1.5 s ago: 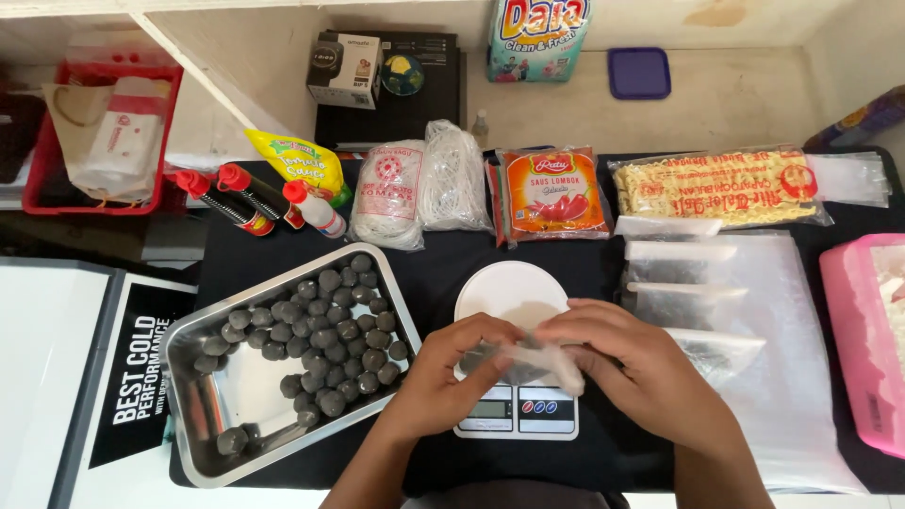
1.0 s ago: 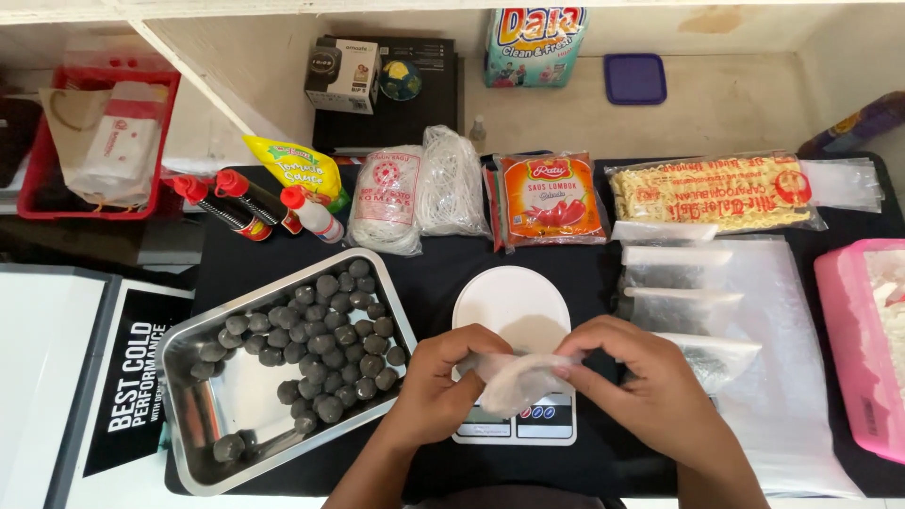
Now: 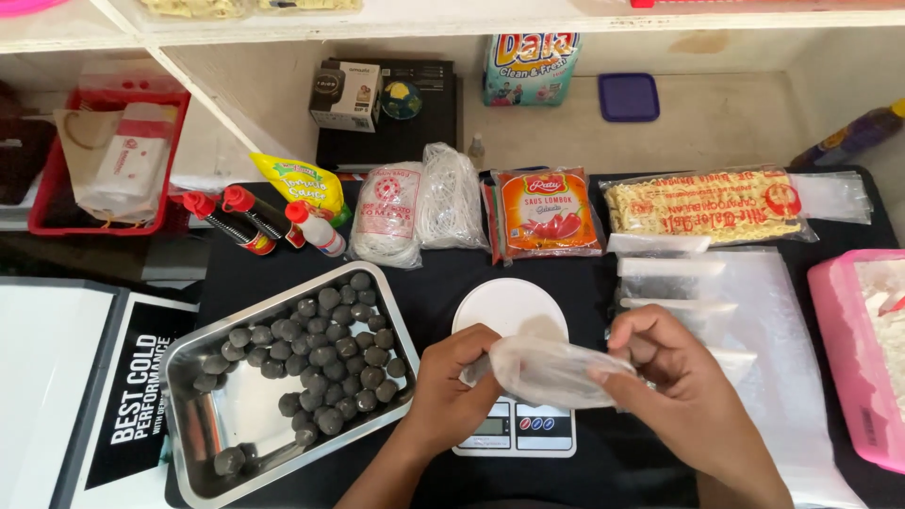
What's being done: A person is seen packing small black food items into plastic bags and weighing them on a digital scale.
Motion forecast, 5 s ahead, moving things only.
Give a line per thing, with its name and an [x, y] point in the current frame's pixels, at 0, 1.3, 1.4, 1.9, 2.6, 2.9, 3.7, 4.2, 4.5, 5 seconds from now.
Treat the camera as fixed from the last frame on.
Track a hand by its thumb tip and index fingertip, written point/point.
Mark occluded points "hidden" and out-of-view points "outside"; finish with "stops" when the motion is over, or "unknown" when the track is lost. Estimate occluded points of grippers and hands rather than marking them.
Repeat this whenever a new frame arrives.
clear plastic bag of black balls: [549, 373] [564, 393] [572, 387] [551, 376] [579, 379] [595, 370] [585, 383] [562, 345] [577, 351] [553, 324]
left hand: [514, 363]/[514, 367] [542, 407]/[530, 364] [523, 369]/[507, 336] [538, 392]/[522, 350] [549, 391]/[537, 394] [528, 359]/[550, 359] [521, 354]/[534, 341] [515, 374]/[504, 294] [531, 359]/[507, 341] [524, 339]/[491, 282]
right hand: [599, 373]/[617, 354] [656, 383]/[638, 373] [665, 368]/[656, 358] [551, 371]/[592, 375] [581, 421]/[618, 392] [724, 332]/[685, 363] [623, 335]/[601, 331] [668, 359]/[631, 351] [711, 328]/[696, 313] [583, 329]/[568, 317]

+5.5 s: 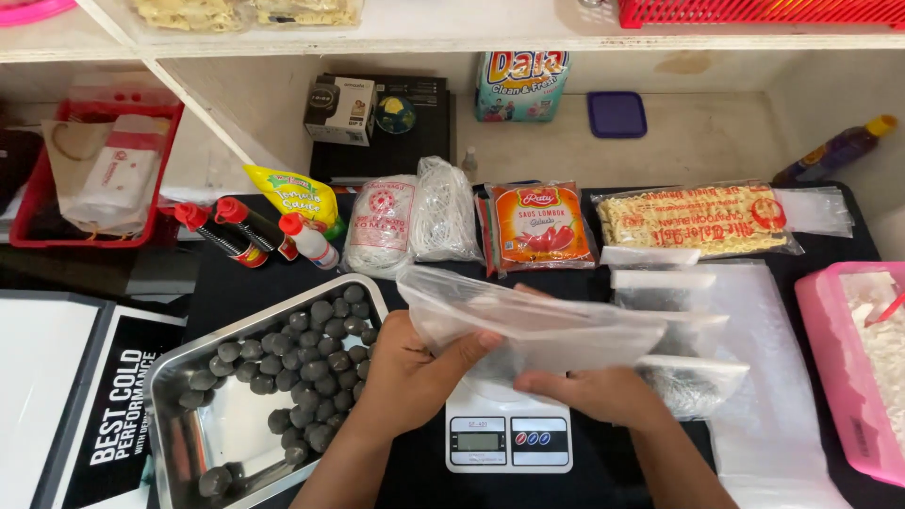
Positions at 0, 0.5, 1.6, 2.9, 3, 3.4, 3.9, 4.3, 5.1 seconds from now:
clear plastic bag of black balls: [526, 332] [548, 282] [551, 315] [519, 294] [515, 307] [517, 290] [501, 318] [507, 312] [503, 323]
left hand: [492, 338]/[500, 321] [512, 385]/[503, 338] [531, 411]/[526, 361] [492, 342]/[516, 344] [496, 342]/[515, 355] [485, 328]/[487, 318] [467, 371]/[468, 376] [467, 363]/[465, 377] [473, 382]/[468, 384]
right hand: [514, 375]/[519, 287] [548, 354]/[530, 324] [539, 407]/[531, 370] [565, 350]/[547, 339] [562, 345]/[545, 340] [558, 327]/[547, 318] [554, 371]/[547, 368] [567, 364]/[561, 373] [558, 377]/[560, 377]

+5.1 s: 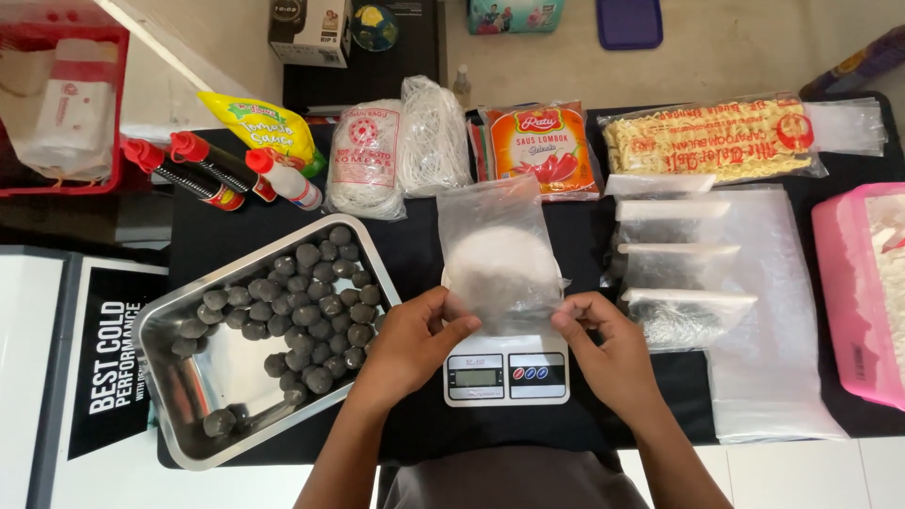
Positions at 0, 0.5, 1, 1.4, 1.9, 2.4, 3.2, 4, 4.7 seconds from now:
left hand: [469, 322]/[464, 323] [463, 306]/[464, 313] [488, 321]/[463, 310] [466, 284]/[469, 284] [460, 312]/[465, 315] [465, 278]/[470, 269] [465, 321]/[460, 330] [465, 293]/[452, 279] [478, 266]/[479, 266]
right hand: [557, 314]/[559, 314] [557, 305]/[551, 312] [543, 293]/[552, 305] [557, 282]/[551, 286] [554, 314]/[558, 309] [560, 283]/[550, 291] [563, 323]/[557, 327] [559, 291]/[566, 285] [561, 261]/[549, 259]

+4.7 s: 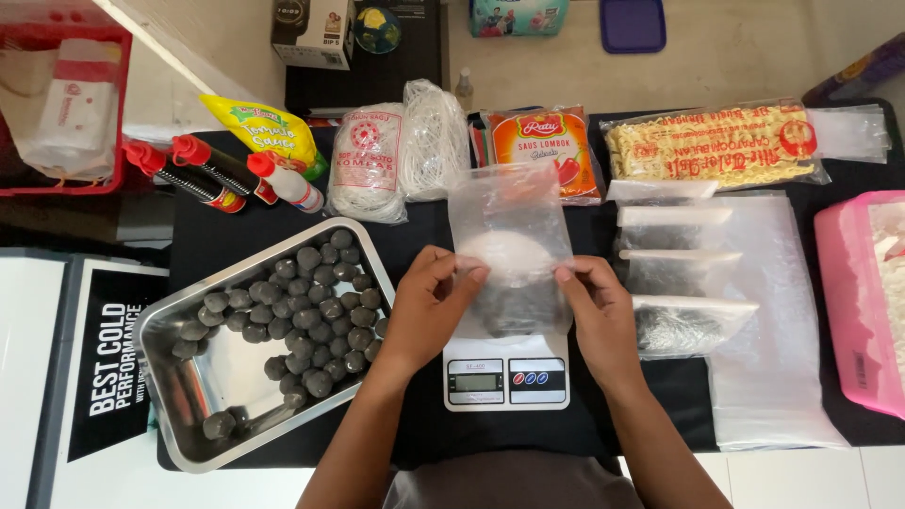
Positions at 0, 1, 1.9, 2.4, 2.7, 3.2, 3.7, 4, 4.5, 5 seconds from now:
clear plastic bag of black balls: [512, 254] [538, 311] [545, 310] [529, 261] [509, 261] [506, 263] [510, 268] [509, 265] [502, 258] [508, 284]
left hand: [480, 271]/[481, 271] [481, 307]/[505, 283] [488, 299]/[489, 258] [481, 315]/[471, 331] [474, 325]/[469, 330] [470, 320]/[468, 336] [466, 312]/[464, 341] [468, 297]/[451, 285] [460, 282]/[462, 275] [470, 336]/[459, 339]
right hand: [564, 267]/[552, 265] [632, 288]/[643, 255] [621, 302]/[616, 231] [624, 198]/[605, 182] [560, 306]/[578, 270] [564, 325]/[573, 306] [564, 326]/[575, 303] [562, 301]/[561, 285] [554, 274]/[546, 272] [557, 328]/[555, 324]

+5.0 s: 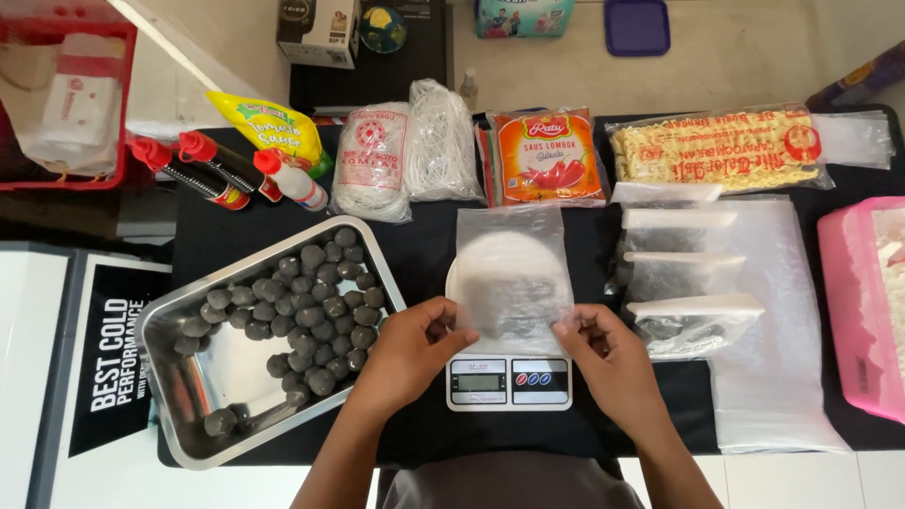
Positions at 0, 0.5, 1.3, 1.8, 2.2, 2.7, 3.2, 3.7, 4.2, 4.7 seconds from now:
clear plastic bag of black balls: [513, 283] [514, 279] [515, 269] [518, 262] [519, 265] [516, 271] [514, 266] [509, 265] [509, 263] [514, 255]
left hand: [475, 333]/[463, 337] [465, 313]/[467, 318] [482, 289]/[464, 285] [484, 277]/[469, 277] [482, 331]/[472, 330] [469, 320]/[463, 334] [468, 304]/[467, 322] [464, 285]/[462, 288] [469, 269]/[470, 275] [480, 263]/[488, 258]
right hand: [561, 328]/[560, 324] [566, 310]/[570, 315] [563, 290]/[564, 281] [552, 282]/[564, 266] [562, 323]/[565, 326] [569, 331]/[567, 333] [565, 307]/[564, 311] [563, 286]/[557, 280] [545, 282]/[558, 272] [570, 266]/[564, 256]

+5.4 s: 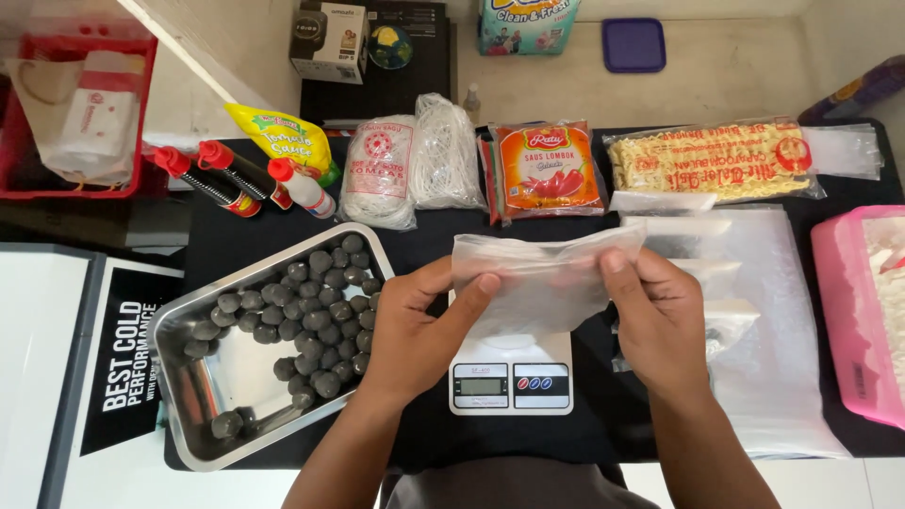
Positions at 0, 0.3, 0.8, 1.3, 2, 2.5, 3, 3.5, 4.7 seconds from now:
clear plastic bag of black balls: [537, 284] [543, 295] [538, 300] [536, 298] [528, 296] [528, 293] [525, 298] stops
left hand: [497, 281]/[507, 274] [480, 280]/[491, 275] [453, 269]/[500, 267] [456, 265]/[498, 272] [464, 270]/[471, 285] [467, 270]/[466, 284] [458, 270]/[461, 257] [498, 278]/[496, 286] [440, 269]/[477, 271]
right hand: [610, 251]/[582, 266] [635, 255]/[600, 271] [626, 235]/[582, 250] [609, 283]/[608, 238] [624, 257]/[599, 259] [615, 257]/[601, 247] [609, 265]/[599, 254] [609, 269]/[598, 268] [621, 271]/[606, 223]

